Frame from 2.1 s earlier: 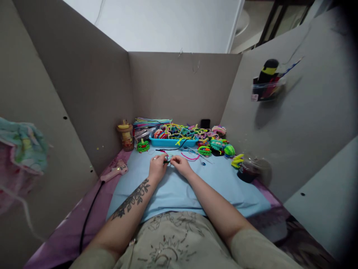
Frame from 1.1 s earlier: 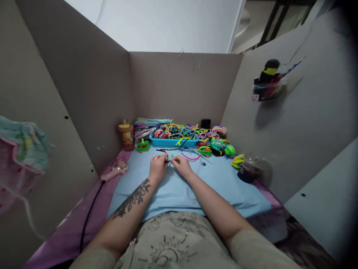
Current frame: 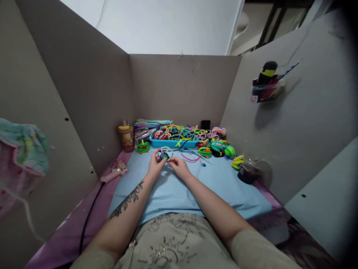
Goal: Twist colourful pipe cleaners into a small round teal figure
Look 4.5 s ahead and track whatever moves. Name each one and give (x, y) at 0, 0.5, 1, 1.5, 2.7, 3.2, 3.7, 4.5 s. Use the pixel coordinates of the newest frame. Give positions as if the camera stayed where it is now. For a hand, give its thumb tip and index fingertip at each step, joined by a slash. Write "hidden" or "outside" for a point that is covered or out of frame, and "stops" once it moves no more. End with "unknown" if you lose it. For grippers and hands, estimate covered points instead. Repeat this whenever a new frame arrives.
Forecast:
small round teal pipe-cleaner figure: (164, 157) (166, 159) (168, 159) (167, 159) (166, 162) (160, 158) (156, 157) (162, 160)
mint green pipe cleaner: (166, 149) (169, 165) (170, 166) (169, 169) (170, 168) (172, 164) (170, 164) (173, 159)
left hand: (167, 158)/(161, 150) (168, 159)/(166, 155) (171, 165)/(169, 155) (170, 164)/(169, 158) (169, 165)/(167, 165) (164, 161)/(161, 161) (159, 158)/(156, 158) (166, 163)/(163, 162)
right hand: (170, 163)/(170, 164) (173, 161)/(171, 162) (174, 160)/(173, 162) (173, 162)/(172, 163) (172, 163)/(169, 164) (178, 158)/(176, 159) (183, 160)/(181, 159) (185, 155)/(181, 154)

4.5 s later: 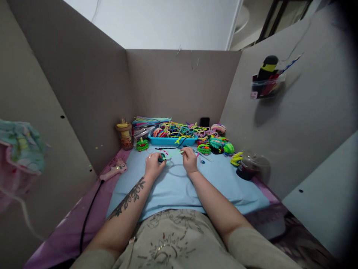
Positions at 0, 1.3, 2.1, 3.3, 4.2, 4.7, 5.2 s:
small round teal pipe-cleaner figure: (161, 158) (164, 158) (154, 153) (162, 156) (164, 157) stops
mint green pipe cleaner: (172, 156) (170, 166) (158, 147) (174, 164) (186, 177) (176, 176) (181, 176)
left hand: (165, 161)/(162, 159) (167, 161)/(164, 158) (157, 154)/(151, 152) (165, 157)/(158, 150) (168, 159)/(163, 152) stops
right hand: (184, 153)/(180, 151) (173, 158)/(170, 153) (168, 162)/(165, 163) (170, 158)/(170, 155) (172, 159)/(168, 158) stops

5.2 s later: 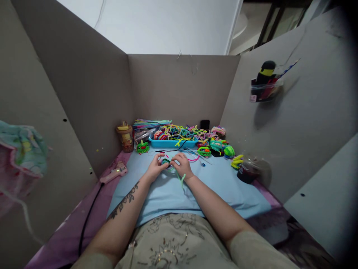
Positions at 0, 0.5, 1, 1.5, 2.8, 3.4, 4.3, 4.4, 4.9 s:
small round teal pipe-cleaner figure: (166, 162) (165, 162) (164, 161) (165, 160) (166, 163) (165, 163) (168, 156) (167, 156) (163, 155)
mint green pipe cleaner: (182, 179) (181, 177) (182, 176) (187, 180) (184, 182) (184, 180) (180, 181) (179, 184) (172, 171)
left hand: (170, 164)/(165, 157) (169, 163)/(164, 155) (168, 162)/(162, 154) (167, 162)/(163, 155) (169, 165)/(165, 157) (170, 165)/(165, 157) (168, 161)/(163, 153) (168, 161)/(163, 152) (162, 158)/(161, 153)
right hand: (171, 161)/(171, 161) (171, 160)/(173, 158) (173, 160)/(170, 157) (172, 164)/(168, 163) (170, 162)/(170, 162) (170, 162)/(169, 161) (172, 159)/(172, 159) (171, 160)/(171, 160) (166, 170)/(162, 171)

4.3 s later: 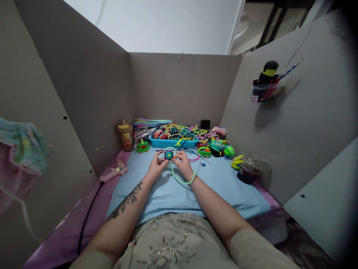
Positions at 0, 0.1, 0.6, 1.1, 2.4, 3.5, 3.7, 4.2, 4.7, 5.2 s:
small round teal pipe-cleaner figure: (168, 155) (167, 156) (163, 154) (169, 158) (168, 159) (171, 158) (171, 158) (172, 157) (168, 161) (166, 163)
mint green pipe cleaner: (180, 181) (179, 183) (172, 170) (180, 155) (178, 155) (177, 148) (177, 148) (179, 147) (177, 148) (177, 151)
left hand: (168, 161)/(163, 152) (168, 160)/(163, 152) (163, 157)/(161, 152) (167, 162)/(168, 159) (170, 165)/(167, 160) (168, 163)/(170, 158) (168, 163)/(170, 158) (167, 162)/(167, 154) (171, 166)/(169, 161) (169, 165)/(167, 166)
right hand: (172, 158)/(172, 159) (172, 159)/(171, 159) (166, 170)/(162, 171) (179, 154)/(179, 154) (172, 158)/(177, 162) (174, 159)/(178, 161) (174, 159)/(178, 162) (176, 157)/(179, 161) (173, 160)/(174, 162) (171, 162)/(172, 164)

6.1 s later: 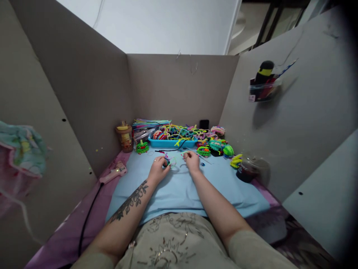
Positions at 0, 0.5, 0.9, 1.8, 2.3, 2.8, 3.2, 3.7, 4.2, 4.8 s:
small round teal pipe-cleaner figure: (166, 163) (166, 163) (168, 163) (168, 163) (169, 161) (160, 158) (157, 157) (149, 156) (159, 159) (166, 163)
mint green pipe cleaner: (177, 158) (174, 159) (172, 165) (170, 167) (173, 162) (166, 157) (164, 157) (156, 155) (167, 162) (178, 173)
left hand: (169, 166)/(167, 167) (169, 166)/(167, 166) (170, 168)/(168, 166) (169, 167)/(169, 165) (168, 165)/(167, 163) (163, 158)/(160, 153) (160, 156)/(158, 155) (151, 153)/(149, 153) (162, 157)/(160, 156) (168, 162)/(166, 161)
right hand: (186, 154)/(184, 153) (179, 157)/(177, 156) (175, 160)/(172, 162) (173, 167)/(172, 162) (174, 165)/(172, 157) (175, 165)/(169, 158) (175, 167)/(165, 163) (182, 160)/(175, 160) (177, 158)/(178, 149) (171, 161)/(171, 164)

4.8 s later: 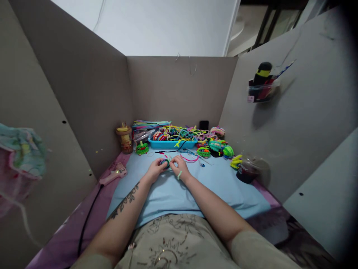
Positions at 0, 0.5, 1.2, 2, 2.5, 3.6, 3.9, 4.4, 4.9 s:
mint green pipe cleaner: (178, 174) (182, 174) (180, 176) (179, 152) (171, 157) (166, 155) (168, 153) (176, 148) (170, 156)
left hand: (168, 163)/(166, 162) (170, 165)/(169, 164) (171, 167)/(168, 166) (170, 166)/(170, 162) (169, 167)/(167, 161) (167, 164)/(165, 158) (167, 165)/(164, 156) (165, 162)/(162, 155) (167, 165)/(164, 159)

